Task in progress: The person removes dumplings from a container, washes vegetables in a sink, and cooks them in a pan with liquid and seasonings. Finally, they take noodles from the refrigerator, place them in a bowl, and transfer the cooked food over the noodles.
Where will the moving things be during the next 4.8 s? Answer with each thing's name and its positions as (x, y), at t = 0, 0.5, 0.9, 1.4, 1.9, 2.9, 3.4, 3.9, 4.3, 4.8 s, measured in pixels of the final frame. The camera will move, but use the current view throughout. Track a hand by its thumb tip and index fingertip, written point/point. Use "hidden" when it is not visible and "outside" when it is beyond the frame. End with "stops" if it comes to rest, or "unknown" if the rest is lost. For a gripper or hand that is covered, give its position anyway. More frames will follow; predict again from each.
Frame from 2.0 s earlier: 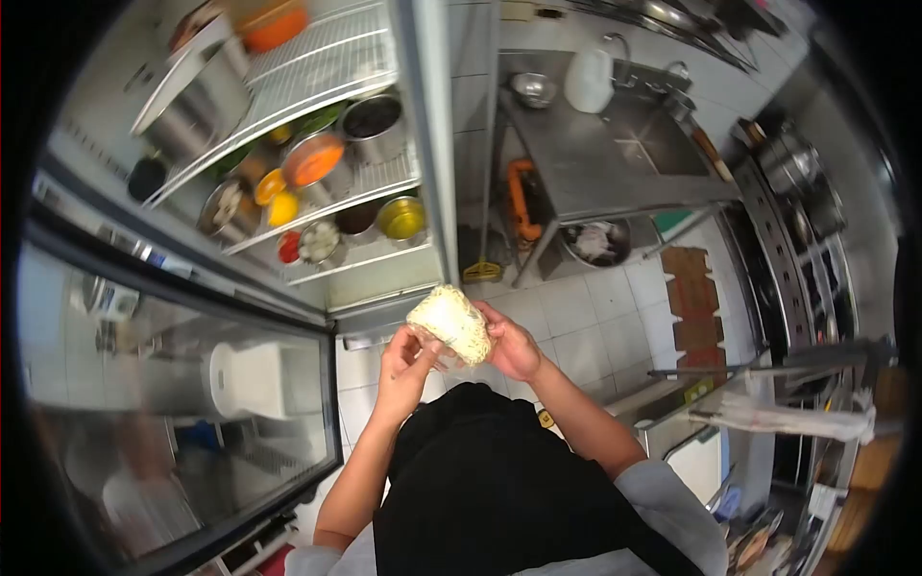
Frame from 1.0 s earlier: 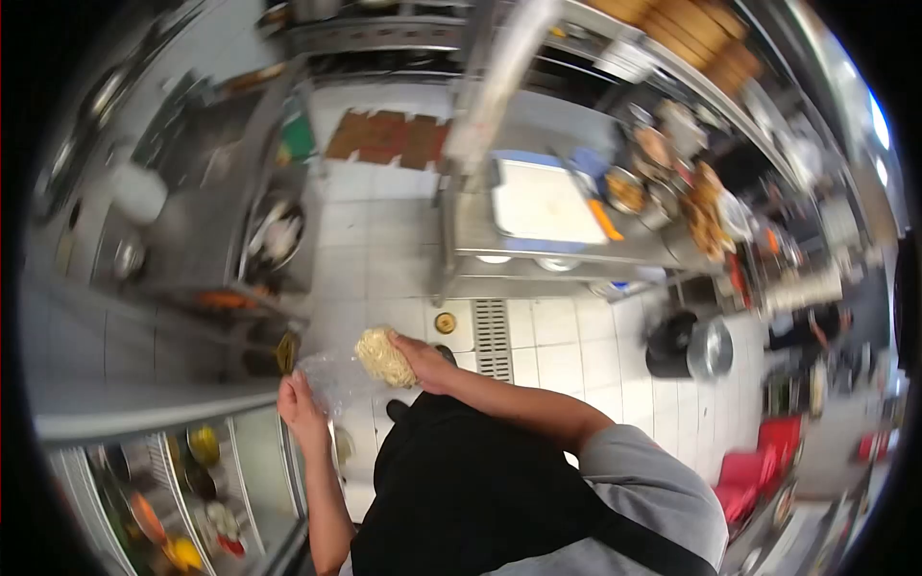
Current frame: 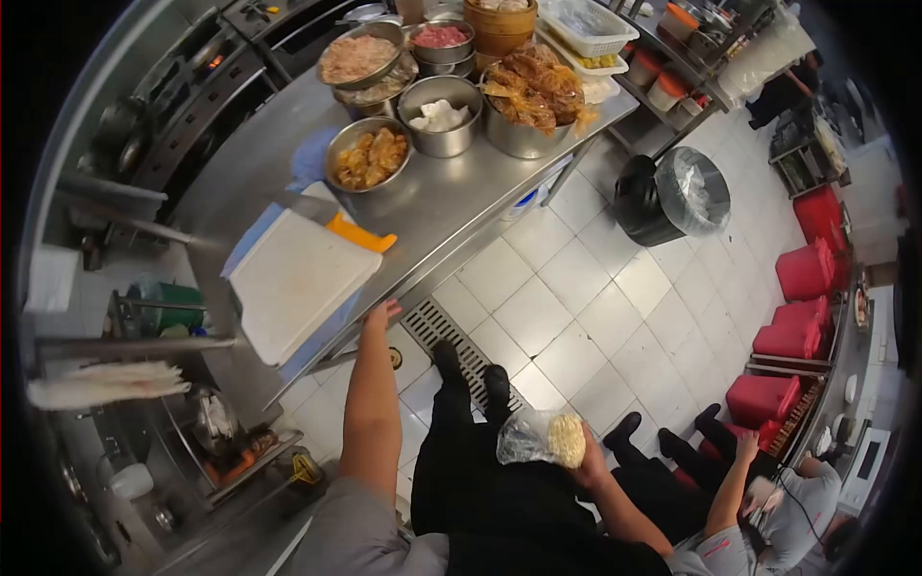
bundle of yellow noodles: (566, 441) (551, 437) (570, 441) (585, 437) (571, 354) (219, 302) (297, 273) (284, 277) stops
clear plastic bag: (534, 438) (519, 437) (537, 443) (555, 441) (515, 373) (190, 274) (536, 275) (611, 297) (695, 243) hidden
white bowl: hidden hidden hidden (411, 294) (419, 368) (278, 274) stops
left hand: (378, 287)/(382, 289) (376, 266)/(381, 271) (381, 271)/(384, 276) (386, 295)/(386, 297) (382, 394)/(385, 376) (258, 318)/(269, 324) (285, 287)/(280, 254) (273, 249)/(266, 220) (467, 344)/(464, 335) (475, 407)/(469, 413)
right hand: (581, 419)/(558, 417) (572, 411)/(546, 411) (588, 416)/(562, 416) (602, 415)/(574, 414) (597, 329)/(552, 330) (174, 218)/(175, 217) (547, 193)/(548, 202) (640, 293)/(641, 299) (701, 239)/(703, 241) (722, 193)/(719, 193)

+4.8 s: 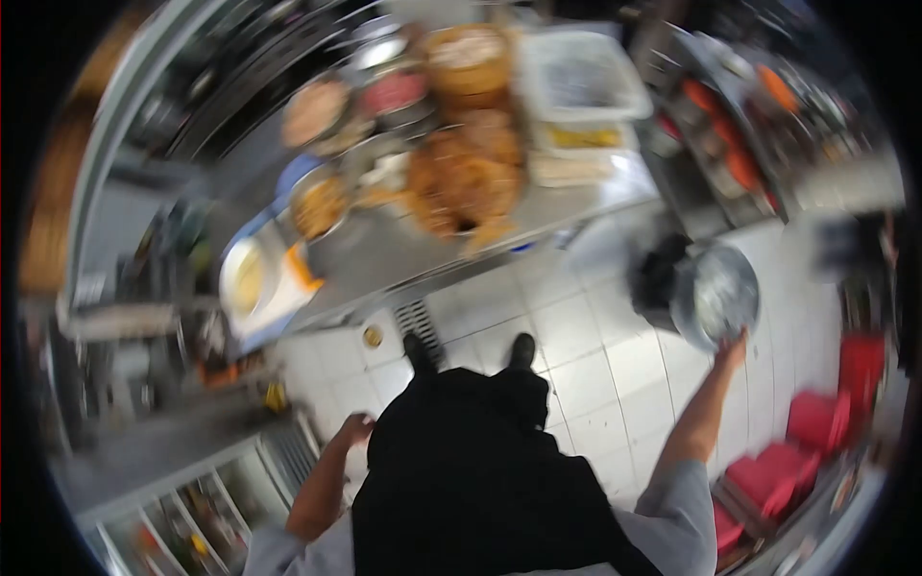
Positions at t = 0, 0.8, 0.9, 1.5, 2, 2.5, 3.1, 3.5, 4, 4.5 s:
white plate: hidden hidden hidden hidden hidden hidden (305, 376) (296, 401) (269, 391) (247, 439)
white paper napkin: hidden hidden hidden hidden hidden hidden hidden (229, 62) (233, 401) (228, 440)
left hand: (376, 421)/(373, 422) (293, 323)/(296, 323) (299, 314)/(301, 309) (312, 297)/(321, 293) (309, 292)/(318, 287) (288, 303)/(297, 298) (284, 389)/(290, 381) (278, 427)/(279, 424) (256, 403)/(235, 393) (233, 454)/(241, 445)
right hand: (737, 323)/(737, 320) (543, 351)/(542, 343) (530, 364)/(530, 356) (411, 386)/(419, 372) (409, 386)/(418, 375) (287, 209)/(287, 176) unknown

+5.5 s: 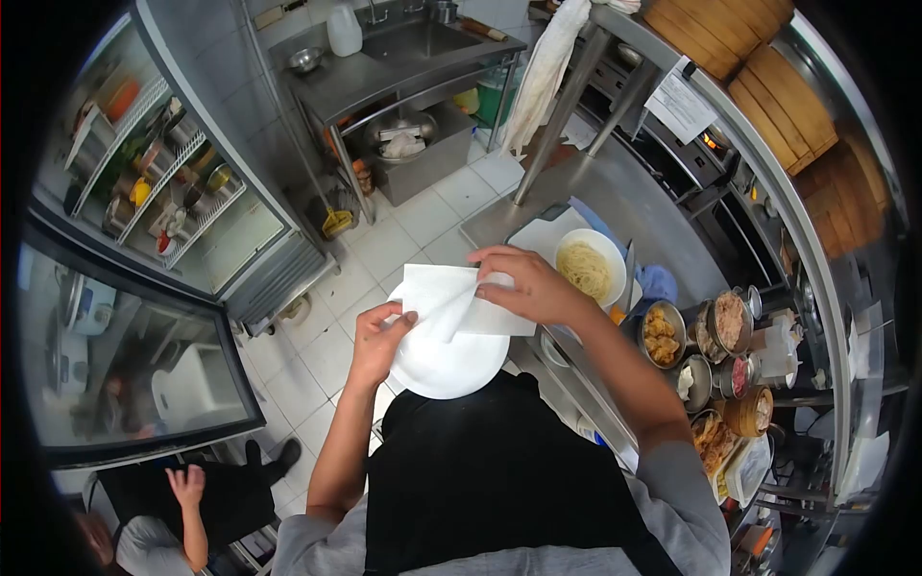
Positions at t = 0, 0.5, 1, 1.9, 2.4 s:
bundle of yellow noodles: (583, 269) (583, 269) (583, 269) (589, 236) (636, 222)
white bowl: (591, 268) (591, 268) (590, 269) (590, 234) (630, 225)
white plate: (447, 343) (441, 319) (413, 284) (582, 253) (623, 234)
white paper napkin: (461, 301) (458, 307) (430, 277) (579, 269) (662, 234)
left hand: (414, 311)/(415, 314) (416, 299)/(414, 278) (385, 275)/(376, 254) (558, 225)/(564, 216) (611, 193)/(617, 199)
right hand: (486, 289)/(487, 278) (472, 290)/(479, 272) (609, 285)/(622, 286) (623, 252)/(616, 252) (653, 246)/(648, 237)

